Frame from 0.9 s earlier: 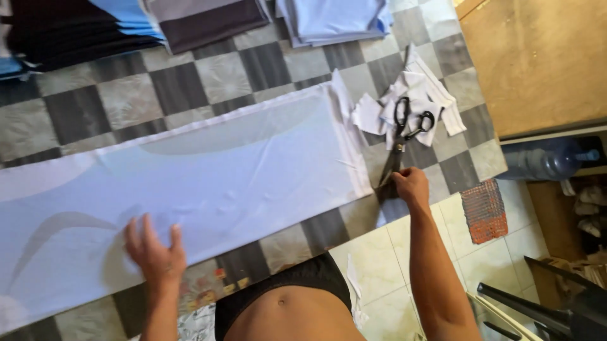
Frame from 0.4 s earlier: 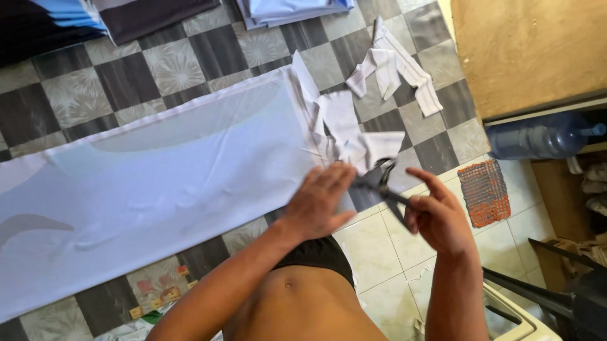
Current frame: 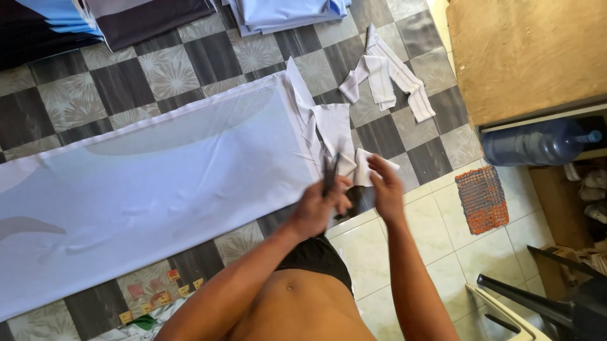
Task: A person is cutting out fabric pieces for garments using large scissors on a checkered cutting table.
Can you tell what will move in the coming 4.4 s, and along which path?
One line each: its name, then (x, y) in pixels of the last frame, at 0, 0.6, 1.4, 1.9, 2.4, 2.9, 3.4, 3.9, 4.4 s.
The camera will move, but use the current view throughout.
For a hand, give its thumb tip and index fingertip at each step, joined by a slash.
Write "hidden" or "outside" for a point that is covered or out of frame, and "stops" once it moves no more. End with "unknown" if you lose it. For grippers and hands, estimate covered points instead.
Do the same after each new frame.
large black scissors: (331, 180) (193, 225) (197, 227) (243, 210) (274, 203) (335, 202) (351, 242) (332, 227) (330, 224)
pointed white fabric scrap: (299, 90) (306, 92) (341, 98) (351, 116) hidden hidden hidden hidden hidden
bent white fabric scrap: (372, 77) (372, 77) (375, 89) (365, 209) hidden hidden hidden hidden hidden
long white fabric strip: (403, 76) (403, 76) (403, 76) (401, 71) (368, 182) hidden hidden hidden hidden
left hand: (340, 181)/(351, 183) (192, 208)/(215, 219) (197, 214)/(217, 222) (251, 199)/(263, 196) (282, 198)/(287, 194) (348, 186)/(344, 175) (279, 204)/(276, 196) (226, 213)/(221, 203) (244, 212)/(240, 202)
right hand: (372, 174)/(374, 156) (327, 132)/(319, 115) (374, 112)/(378, 99) (396, 101)/(415, 91) (356, 243)/(359, 227) (352, 242)/(340, 242) (355, 276)/(359, 272) (329, 255)/(335, 255) (326, 250)/(334, 255)

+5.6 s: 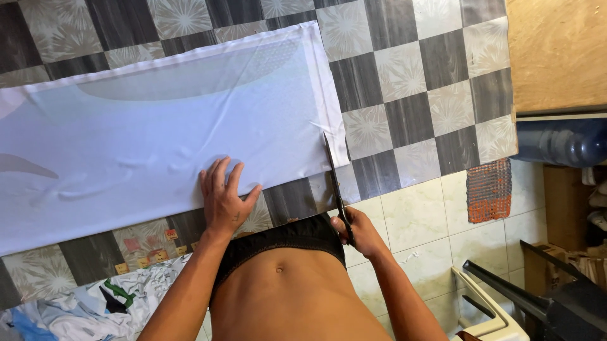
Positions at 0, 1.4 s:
large black scissors: (337, 191) (331, 167)
right hand: (328, 218)/(338, 227) (319, 191)/(331, 203)

